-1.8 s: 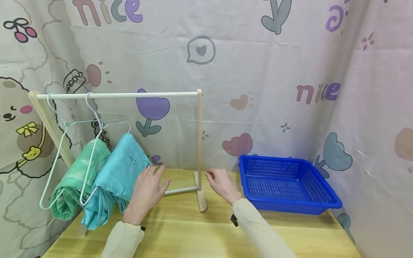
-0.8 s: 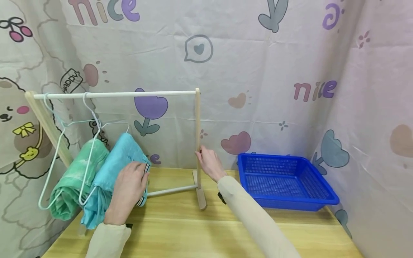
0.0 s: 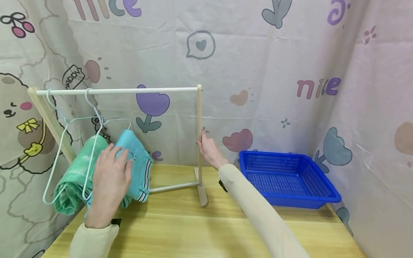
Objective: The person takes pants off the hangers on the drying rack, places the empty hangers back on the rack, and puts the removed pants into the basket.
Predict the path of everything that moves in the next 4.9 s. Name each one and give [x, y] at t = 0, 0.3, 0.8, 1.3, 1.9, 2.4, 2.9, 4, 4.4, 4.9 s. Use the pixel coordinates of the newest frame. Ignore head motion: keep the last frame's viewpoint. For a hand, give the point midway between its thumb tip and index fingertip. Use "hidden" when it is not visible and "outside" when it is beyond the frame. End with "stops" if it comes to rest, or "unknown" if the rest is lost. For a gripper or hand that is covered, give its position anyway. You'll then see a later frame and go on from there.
light blue pants: [134, 165] [134, 165] [130, 166] [133, 166] [137, 166] [140, 166] [144, 160] [153, 160] [161, 165] [164, 168]
white wire hanger: [100, 130] [100, 130] [104, 132] [108, 129] [113, 129] [117, 129] [123, 125] [134, 123] [143, 131] [149, 133]
left hand: [122, 157] [102, 154] [96, 153] [100, 146] [105, 146] [111, 146] [115, 143] [123, 145] [132, 151] [139, 153]

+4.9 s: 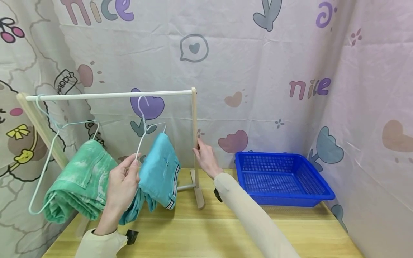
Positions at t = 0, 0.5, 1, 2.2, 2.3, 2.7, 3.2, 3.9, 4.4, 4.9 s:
light blue pants: [157, 173] [161, 171] [166, 171] [161, 166] [161, 163] [168, 159] [169, 148] [174, 141] [181, 142] [200, 151]
white wire hanger: [143, 137] [148, 135] [153, 135] [138, 141] [138, 141] [144, 153] [147, 162] [144, 172] [141, 172] [141, 164]
left hand: [133, 157] [138, 155] [143, 155] [130, 164] [130, 165] [135, 168] [136, 173] [133, 183] [130, 182] [127, 177]
right hand: [189, 145] [184, 168] [172, 183] [174, 157] [174, 152] [174, 141] [172, 130] [180, 120] [189, 118] [197, 136]

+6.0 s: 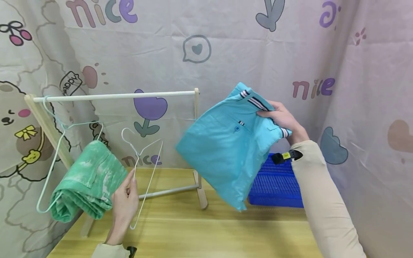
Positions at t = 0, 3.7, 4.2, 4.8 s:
light blue pants: [232, 145] hidden hidden [274, 170]
white wire hanger: [140, 161] [138, 156] [138, 157] [134, 154]

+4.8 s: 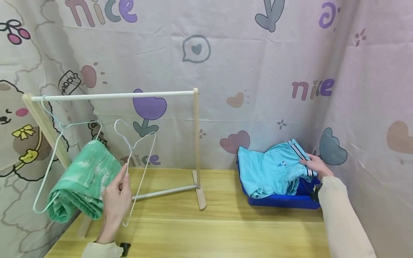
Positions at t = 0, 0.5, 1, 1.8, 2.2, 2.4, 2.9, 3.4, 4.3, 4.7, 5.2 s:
light blue pants: [273, 171] [276, 172] [276, 175] [276, 176] [283, 178] stops
white wire hanger: [133, 154] [134, 154] [134, 156] [138, 154] [139, 153] [138, 153] [138, 154] [136, 155] [131, 146] [127, 144] [127, 143]
left hand: [120, 169] [121, 169] [121, 170] [124, 168] [125, 168] [124, 168] [124, 168] [123, 169] [117, 162] [113, 162] [114, 161]
right hand: [301, 157] [306, 166] [310, 170] [301, 171] [270, 178] [258, 180] [254, 184] [257, 188] [222, 170] [201, 162] [192, 139]

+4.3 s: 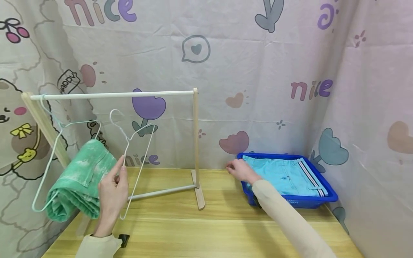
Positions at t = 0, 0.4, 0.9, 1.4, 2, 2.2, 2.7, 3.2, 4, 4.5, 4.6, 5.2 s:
white wire hanger: [130, 145] [125, 144] [126, 143] [124, 141] [116, 138] [112, 135] [101, 129] [109, 136] stops
green tie-dye pants: [83, 180] [83, 180] [83, 180] [83, 180] [83, 180] [83, 180] [83, 180] [83, 180] [83, 180] [83, 180] [85, 189] [85, 187]
left hand: [116, 161] [112, 161] [113, 160] [112, 158] [105, 151] [102, 148] [90, 135] [96, 139] [94, 152] [43, 158] [34, 162] [38, 164]
right hand: [221, 170] [200, 161] [191, 138] stops

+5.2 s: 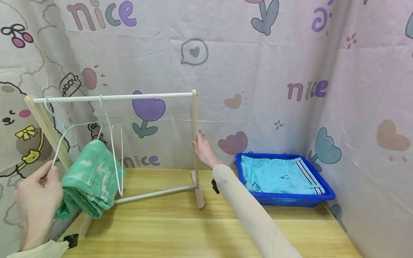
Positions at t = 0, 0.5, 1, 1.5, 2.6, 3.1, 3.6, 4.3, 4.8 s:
green tie-dye pants: [90, 179] [92, 173] [94, 168] [107, 179] [131, 182] [139, 181] [144, 177] [147, 169] [151, 158]
pale teal wire hanger: [65, 134] [61, 131] [62, 127] [74, 139] [105, 144] [113, 143] [110, 145] [120, 155] [125, 162]
left hand: [41, 164] [37, 163] [39, 163] [49, 175] [88, 172] [98, 169] [94, 172] [104, 180] [105, 186]
right hand: [191, 136] [191, 136] [191, 136] [190, 137] [158, 189] [140, 198] [149, 181] [152, 162] [156, 149]

